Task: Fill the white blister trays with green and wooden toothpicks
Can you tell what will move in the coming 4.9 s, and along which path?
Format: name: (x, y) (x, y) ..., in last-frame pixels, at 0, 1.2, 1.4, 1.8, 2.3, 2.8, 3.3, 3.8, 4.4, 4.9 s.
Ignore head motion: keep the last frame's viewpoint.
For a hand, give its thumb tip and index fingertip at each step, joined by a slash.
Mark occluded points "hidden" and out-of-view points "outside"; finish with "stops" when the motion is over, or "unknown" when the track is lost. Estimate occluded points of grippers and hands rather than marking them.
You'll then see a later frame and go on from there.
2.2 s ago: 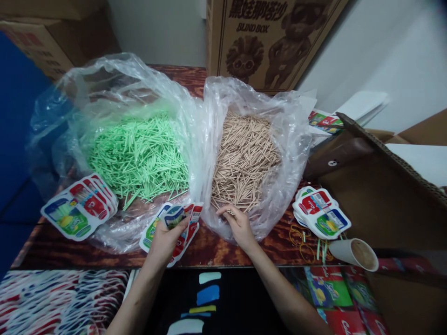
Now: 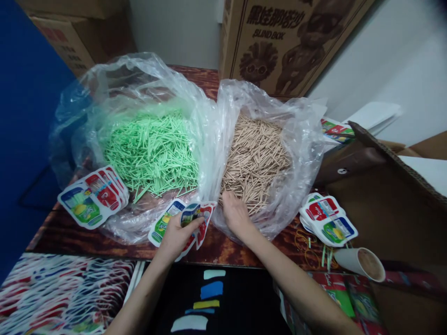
white tray pack with green and red soda print: (196, 219) (212, 226) (207, 222) (210, 225) (205, 221) (195, 218) (127, 217) (83, 199) (87, 203) (88, 203)
bunch of wooden toothpicks: (227, 195) (227, 205) (225, 206) (231, 206) hidden hidden hidden hidden hidden hidden
left hand: (204, 218)/(203, 218) (209, 221)/(210, 220) (204, 218)/(205, 220) (206, 222)/(206, 224) (204, 218)/(204, 220) (195, 216)/(194, 219) (122, 216)/(124, 212) (86, 198)/(48, 194) (86, 201)/(55, 197) (87, 201)/(57, 197)
right hand: (227, 204)/(222, 203) (220, 209)/(214, 209) (223, 208)/(221, 211) (232, 195)/(232, 200) (227, 208)/(220, 201) (214, 213)/(207, 212) (179, 197)/(174, 197) (137, 200)/(136, 200) (168, 189)/(163, 191) (173, 178)/(184, 170)

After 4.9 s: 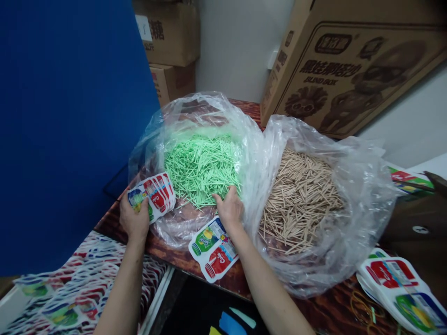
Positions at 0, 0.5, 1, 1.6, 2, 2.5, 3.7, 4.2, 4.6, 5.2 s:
white tray pack with green and red soda print: (147, 200) (146, 199) (147, 200) (160, 197) (161, 200) (166, 207) stops
bunch of green toothpicks: hidden hidden hidden (236, 195) (238, 199) (236, 199) (240, 201) (235, 215) (235, 219) (235, 220)
left hand: (147, 198)/(128, 190) (146, 198)/(122, 190) (160, 204)/(137, 193) (160, 197)/(145, 185) (160, 193)/(145, 179) (171, 189)/(169, 184) (237, 240)/(240, 234) (214, 225)/(211, 211) (207, 231)/(205, 236) (202, 231)/(210, 217)
right hand: (218, 194)/(228, 189) (225, 195)/(227, 196) (229, 193)/(230, 196) (236, 193)/(232, 195) (236, 198)/(237, 199) (233, 201)/(235, 205) (235, 202)/(233, 201) (229, 217)/(224, 219) (229, 220)/(223, 219) (230, 221)/(223, 220)

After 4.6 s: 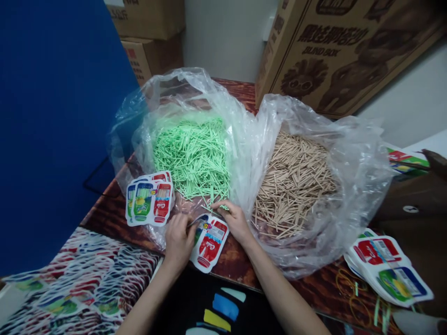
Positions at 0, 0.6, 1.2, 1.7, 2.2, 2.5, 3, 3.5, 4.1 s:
left hand: (195, 221)/(194, 226) (190, 222)/(198, 207) (191, 220)/(195, 218) (187, 218)/(189, 220) (190, 219)/(193, 219) (192, 222)/(196, 222) (197, 223)/(200, 224) stops

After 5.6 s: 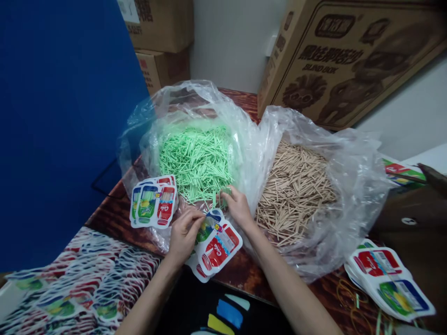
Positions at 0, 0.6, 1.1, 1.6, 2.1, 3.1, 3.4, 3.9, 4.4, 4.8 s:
white tray pack with green and red soda print: (214, 241) (214, 244) (218, 244) (223, 241) (227, 241) (237, 261) (245, 249) (244, 253) (239, 249) (243, 261)
bunch of green toothpicks: (226, 193) (229, 199) (231, 202) hidden hidden hidden hidden hidden hidden hidden
left hand: (203, 218)/(205, 220) (208, 217)/(209, 219) (210, 219)/(210, 220) (208, 217)/(210, 218) (220, 239)/(217, 235) (237, 262)/(234, 245) (246, 242)/(239, 248) (251, 248)/(245, 247) (247, 244)/(243, 244) (249, 256)/(243, 262)
right hand: (222, 193)/(221, 195) (228, 190)/(228, 192) (233, 192)/(232, 195) (232, 224)/(228, 203) (239, 234)/(227, 216) (243, 239)/(247, 248) (255, 234)/(257, 244) (252, 239)/(264, 259) (286, 224)/(279, 224) (279, 222)/(275, 224)

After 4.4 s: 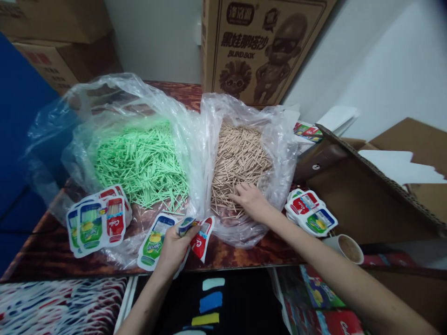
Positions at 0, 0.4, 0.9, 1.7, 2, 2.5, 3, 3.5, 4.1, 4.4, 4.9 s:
white tray pack with green and red soda print: (196, 234) (201, 243) (198, 242) (196, 240) (198, 239) (195, 238) (199, 238) (198, 238) (200, 238) (201, 236) (202, 233)
bunch of wooden toothpicks: hidden hidden (236, 177) (227, 210) (226, 212) (226, 214) (226, 215) (225, 215) (225, 216) (224, 213) (218, 201)
left hand: (201, 227)/(200, 228) (205, 236)/(201, 243) (202, 235)/(199, 241) (202, 234)/(200, 238) (202, 233)/(201, 238) (200, 231)/(197, 237) (201, 233)/(199, 235) (201, 233)/(199, 236) (202, 232)/(201, 234) (204, 230)/(204, 233) (204, 226)/(204, 228)
right hand: (237, 197)/(233, 199) (233, 197)/(231, 200) (234, 180)/(235, 186) (223, 209)/(219, 209) (223, 211)/(219, 212) (221, 212)/(216, 215) (219, 214)/(214, 217) (219, 214)/(214, 217) (219, 215)/(214, 219) (217, 213)/(213, 216) (219, 189)/(217, 192)

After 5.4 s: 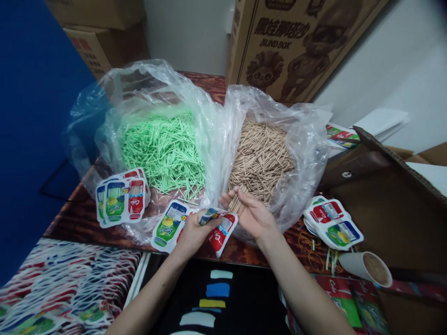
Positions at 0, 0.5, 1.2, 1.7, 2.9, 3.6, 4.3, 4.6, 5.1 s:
white tray pack with green and red soda print: (217, 225) (219, 226) (206, 215) (195, 222) (115, 196) (114, 199) stops
white tray pack with green and red soda print: (174, 226) (174, 226) (174, 226) (174, 226) (174, 226) (178, 232) (176, 233) (178, 241) (182, 235)
bunch of green toothpicks: hidden hidden hidden hidden hidden (179, 197) (193, 192) (195, 197) (194, 198)
left hand: (222, 220)/(219, 222) (222, 220)/(222, 221) (208, 213)/(210, 216) (197, 219)/(198, 224) (112, 195)/(91, 184) (175, 219)/(175, 206) (161, 209)/(157, 196) (192, 209)/(191, 188) (178, 218)/(172, 209)
right hand: (236, 190)/(236, 190) (235, 196)/(234, 198) (228, 212)/(229, 189) (211, 218)/(205, 223) (188, 176)/(185, 181) (184, 203)/(181, 199) (188, 193)/(187, 194) (188, 198)/(185, 197) (186, 197)/(182, 202)

